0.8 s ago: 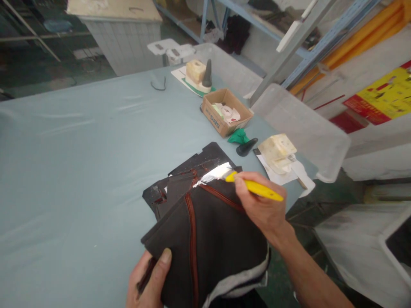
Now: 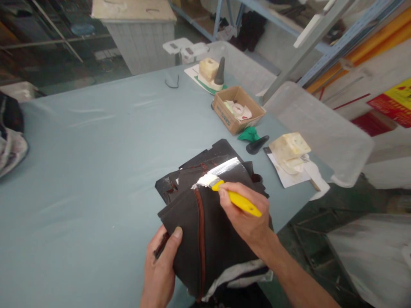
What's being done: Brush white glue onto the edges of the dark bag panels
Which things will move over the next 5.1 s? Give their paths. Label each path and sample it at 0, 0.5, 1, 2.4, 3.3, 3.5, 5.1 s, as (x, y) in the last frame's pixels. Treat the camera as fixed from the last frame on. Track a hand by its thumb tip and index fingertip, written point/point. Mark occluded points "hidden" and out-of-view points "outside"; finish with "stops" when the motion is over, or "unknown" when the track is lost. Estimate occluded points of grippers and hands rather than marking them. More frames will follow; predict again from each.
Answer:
yellow-handled glue brush: (230, 195) (231, 192) (224, 200) (223, 217) (212, 207) (200, 232) (254, 169)
left hand: (179, 229)/(178, 219) (182, 227)/(182, 218) (180, 228)/(184, 219) (178, 236)/(181, 224) (176, 234)/(178, 223) (174, 235)/(177, 225) unknown
right hand: (226, 192)/(222, 195) (228, 184)/(224, 189) (214, 193)/(210, 198) (215, 206)/(210, 209) (204, 202)/(201, 208) (190, 224)/(186, 231) (250, 170)/(242, 172)

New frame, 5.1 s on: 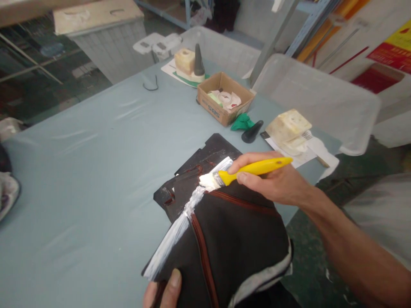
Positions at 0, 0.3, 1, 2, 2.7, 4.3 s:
yellow-handled glue brush: (246, 171) (213, 164) (212, 164) (210, 180) (210, 191) (262, 196)
right hand: (241, 173)/(233, 177) (212, 166)/(205, 172) (210, 168)/(202, 173) (198, 184)/(197, 185) (190, 190)/(197, 195) (252, 191)/(246, 194)

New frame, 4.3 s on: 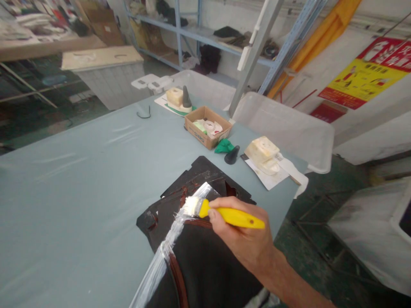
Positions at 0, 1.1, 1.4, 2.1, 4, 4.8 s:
yellow-handled glue brush: (222, 214) (260, 195) (238, 204) outside outside (363, 250)
dark bag with brown straps and gray lining: hidden hidden (207, 291) outside outside (231, 306)
right hand: (215, 210)/(210, 213) (249, 188)/(246, 187) (234, 198)/(230, 196) outside/(324, 301) (382, 288)/(369, 250) (305, 257)/(332, 260)

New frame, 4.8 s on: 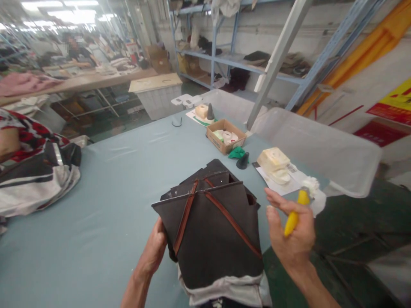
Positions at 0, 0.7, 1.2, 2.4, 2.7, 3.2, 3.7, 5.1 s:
yellow-handled glue brush: (299, 208) (247, 186) (243, 192) (237, 190) (237, 187) (249, 181) (239, 182) (205, 196)
dark bag with brown straps and gray lining: (215, 244) (208, 227) (202, 238) (204, 234) (205, 235) (207, 233) (210, 233) (203, 231)
left hand: (169, 231)/(175, 213) (180, 210)/(177, 209) (175, 227)/(174, 226) (173, 222)/(173, 224) (172, 224)/(171, 224) (172, 225)/(170, 225) (173, 225)/(173, 225) (174, 217)/(177, 217)
right hand: (264, 213)/(279, 214) (229, 200)/(231, 201) (241, 212)/(231, 192) (234, 189)/(230, 190) (231, 188)/(228, 188) (243, 182)/(241, 183) (234, 182)/(233, 185) (200, 200)/(197, 200)

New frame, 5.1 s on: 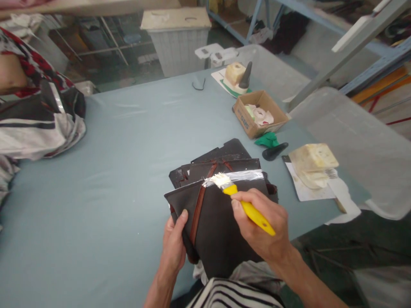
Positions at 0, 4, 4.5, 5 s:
yellow-handled glue brush: (241, 201) hidden (97, 207) outside
dark bag with brown straps and gray lining: (222, 231) (201, 201) (52, 226) outside
left hand: (188, 210)/(189, 205) (167, 222)/(162, 218) (36, 251)/(59, 239) outside

